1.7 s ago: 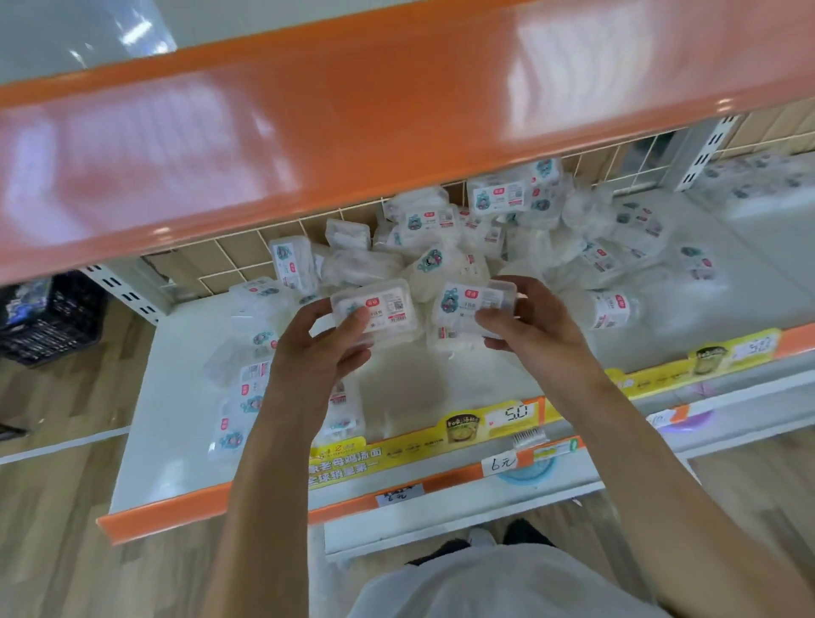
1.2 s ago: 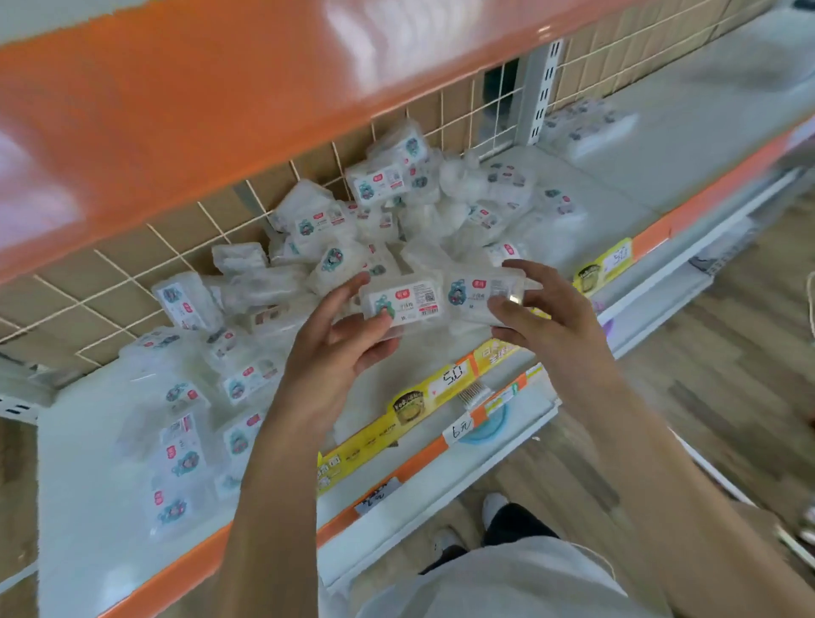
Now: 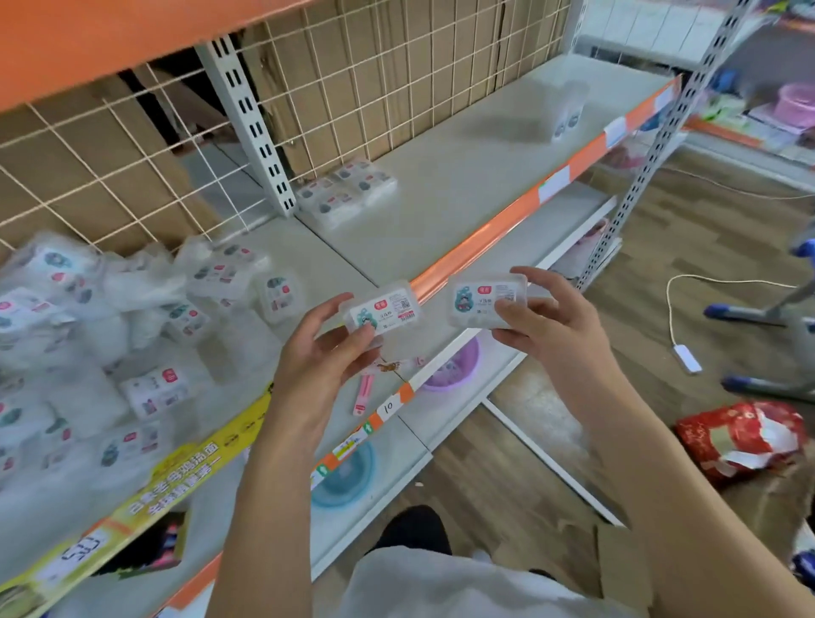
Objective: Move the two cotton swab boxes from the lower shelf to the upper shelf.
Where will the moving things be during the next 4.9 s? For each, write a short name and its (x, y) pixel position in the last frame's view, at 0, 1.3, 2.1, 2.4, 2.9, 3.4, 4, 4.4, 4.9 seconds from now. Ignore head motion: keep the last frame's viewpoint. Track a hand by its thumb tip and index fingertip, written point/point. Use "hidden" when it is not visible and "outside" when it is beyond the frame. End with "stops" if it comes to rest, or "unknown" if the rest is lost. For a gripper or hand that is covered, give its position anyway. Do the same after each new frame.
clear rectangular cotton swab box: (383, 312) (365, 234) (346, 228) (349, 226) stops
clear rectangular cotton swab box: (486, 299) (420, 191) (393, 195) stops
left hand: (370, 331)/(355, 298) (367, 233)/(340, 230) (343, 226)/(322, 234) (342, 223)/(327, 229) (343, 220)/(327, 225) (344, 211)/(334, 218) (360, 241)/(340, 244) (328, 323)/(295, 321) (160, 559)/(127, 554)
right hand: (502, 304)/(510, 274) (423, 184)/(418, 173) (402, 186)/(401, 183) (399, 185)/(402, 179) (399, 187)/(403, 182) (397, 185)/(403, 176) (407, 211)/(392, 201) (377, 293)/(338, 275) (227, 512)/(177, 476)

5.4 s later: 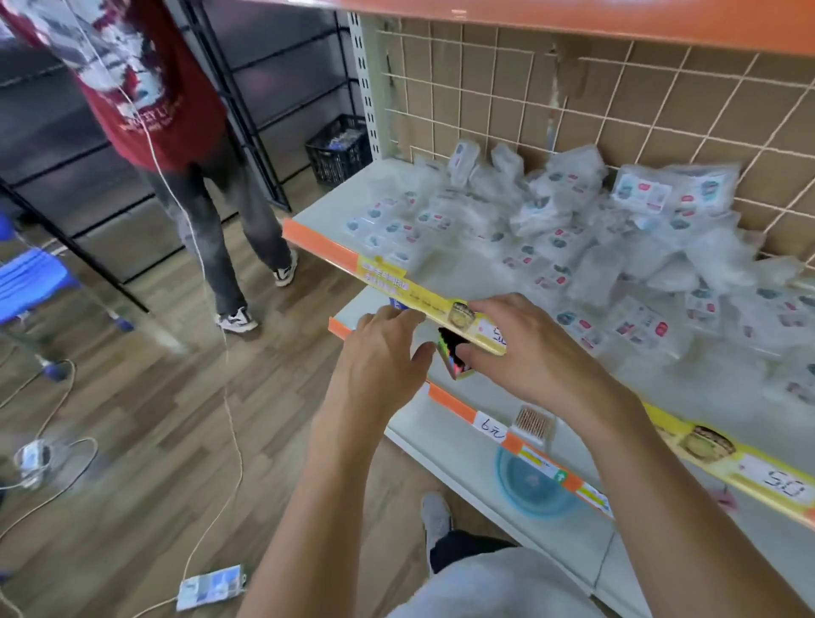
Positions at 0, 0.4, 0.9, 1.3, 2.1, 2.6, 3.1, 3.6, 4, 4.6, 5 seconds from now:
clear rectangular cotton swab box: hidden (379, 210) (379, 210) (389, 210) (415, 212) (466, 241) (536, 316) (740, 462) outside outside outside
clear rectangular cotton swab box: hidden (403, 232) (403, 232) (407, 232) (459, 235) (511, 282) (577, 394) outside outside outside outside
left hand: (427, 341)/(423, 311) (377, 264)/(374, 244) (368, 210)/(357, 198) (385, 220)/(384, 195) (398, 216)/(408, 196) (446, 238)/(466, 217) (514, 303)/(547, 288) (706, 441)/(756, 421) outside outside outside
right hand: (462, 346)/(466, 309) (402, 258)/(415, 232) (400, 227)/(435, 224) (408, 232)/(432, 233) (464, 236)/(490, 231) (514, 292)/(545, 284) (580, 413)/(619, 417) outside outside outside outside

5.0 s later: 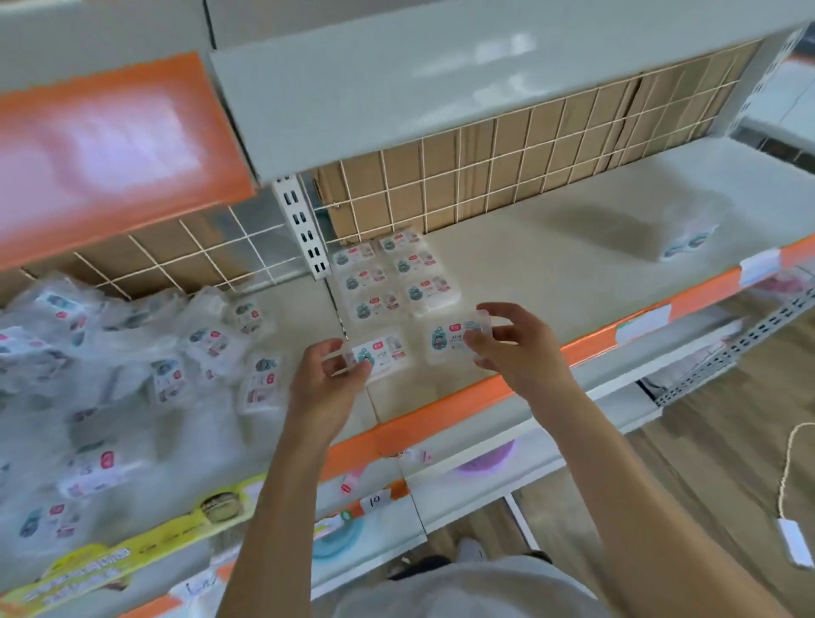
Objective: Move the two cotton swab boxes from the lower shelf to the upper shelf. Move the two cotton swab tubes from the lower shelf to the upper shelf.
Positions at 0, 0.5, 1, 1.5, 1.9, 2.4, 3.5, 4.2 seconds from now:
clear rectangular cotton swab box: (378, 356) (387, 342) stops
clear rectangular cotton swab box: (458, 335) (449, 322) (446, 322) (444, 320) (441, 320) hidden hidden hidden
clear round cotton swab tube: (102, 466) (102, 466) (102, 466) (102, 466) (102, 466) (102, 466) (102, 466) (9, 467)
left hand: (370, 360)/(350, 342) (374, 348)/(370, 340) (375, 342)/(366, 336) (377, 343)/(368, 335) (376, 336)/(356, 336) (324, 359)/(313, 352) outside outside
right hand: (466, 332)/(475, 310) (459, 313)/(470, 294) (460, 310)/(469, 301) (457, 308)/(466, 298) (453, 303)/(469, 292) (380, 337)/(384, 310) (103, 499)/(100, 425) outside/(13, 409)

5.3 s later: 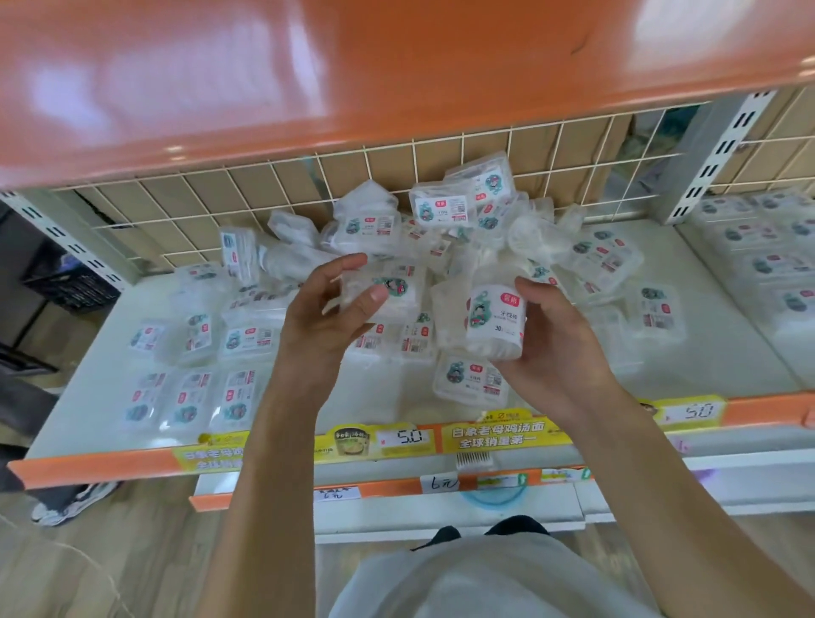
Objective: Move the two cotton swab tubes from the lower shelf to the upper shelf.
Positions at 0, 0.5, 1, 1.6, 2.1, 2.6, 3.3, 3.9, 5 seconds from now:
clear round cotton swab tube: (386, 291) (399, 311) (414, 328) (501, 337) (704, 372) outside outside outside outside
clear round cotton swab tube: (495, 315) (507, 332) (506, 339) (591, 357) outside outside outside outside outside
left hand: (386, 295)/(366, 264) (389, 305)/(387, 281) (403, 313)/(414, 303) (506, 325)/(505, 295) (710, 357)/(715, 321) outside outside outside outside
right hand: (509, 286)/(495, 283) (497, 307)/(483, 299) (497, 321)/(500, 310) (585, 334)/(588, 325) outside outside outside outside outside

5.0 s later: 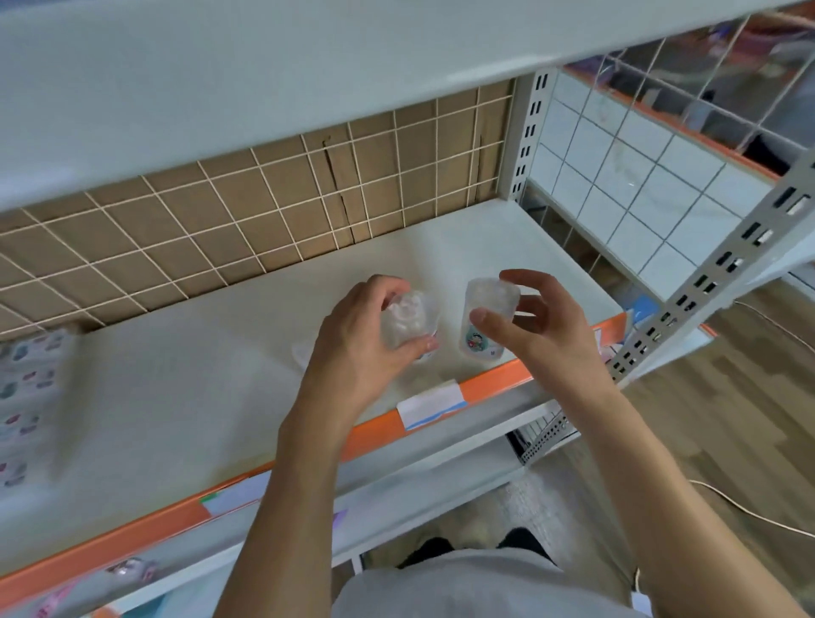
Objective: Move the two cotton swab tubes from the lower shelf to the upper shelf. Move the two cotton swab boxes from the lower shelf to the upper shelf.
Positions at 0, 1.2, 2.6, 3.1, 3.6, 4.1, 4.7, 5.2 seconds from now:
clear round cotton swab tube: (486, 319) (447, 319) (447, 326) (445, 326) (442, 316) (442, 316) (442, 316) hidden
left hand: (435, 345)/(408, 296) (426, 342)/(401, 298) (424, 346)/(403, 293) (421, 312)/(395, 278) (360, 306)/(357, 294) (265, 446)/(251, 420) outside outside
right hand: (478, 312)/(501, 273) (444, 335)/(451, 281) (446, 342)/(452, 286) (456, 342)/(460, 278) (473, 339)/(458, 269) (356, 444)/(312, 397) outside outside

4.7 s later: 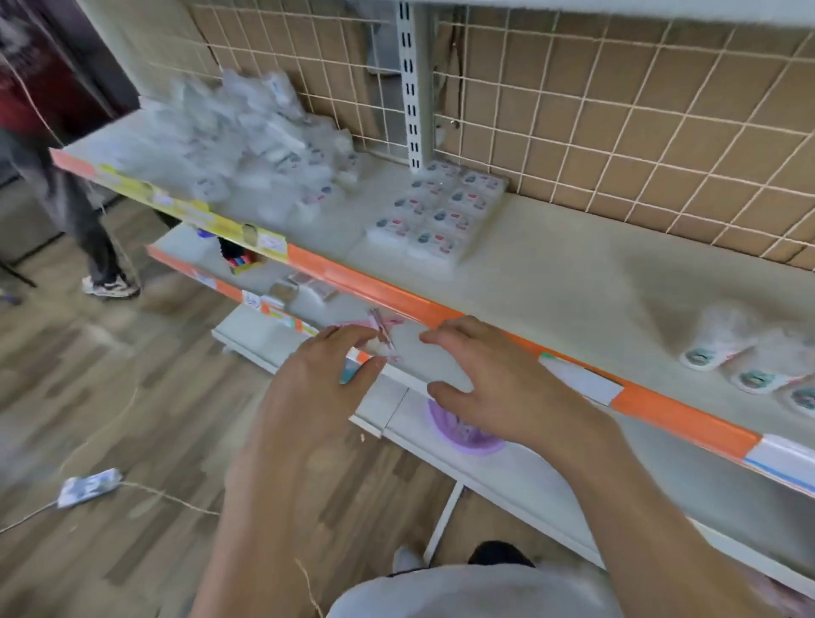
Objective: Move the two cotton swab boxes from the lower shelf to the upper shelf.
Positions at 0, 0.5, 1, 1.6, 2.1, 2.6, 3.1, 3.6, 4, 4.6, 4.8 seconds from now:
clear rectangular cotton swab box: hidden (210, 187) (210, 187) (210, 187) (210, 187) (206, 188) (210, 188) (203, 183) (206, 185) (212, 180) (231, 194)
clear rectangular cotton swab box: hidden hidden hidden hidden (268, 197) (236, 185) (227, 182) (243, 187) (241, 183) (251, 199) (266, 222)
left hand: (385, 356)/(375, 337) (212, 320)/(212, 297) (163, 233)/(165, 218) (189, 184)/(190, 170) (202, 187)/(198, 168) (199, 186)/(195, 171) (195, 175)/(198, 169) (189, 172)/(201, 159) (186, 183)/(197, 169) (194, 178)/(206, 158) (212, 191)/(227, 173)
right hand: (429, 381)/(419, 329) (258, 320)/(250, 283) (195, 226)/(196, 201) (239, 202)/(259, 184) (254, 205)/(275, 184) (245, 177)/(251, 177) (225, 187)/(246, 156) (233, 186)/(263, 168) (239, 184)/(254, 173) (244, 205)/(262, 194) (259, 227)/(277, 217)

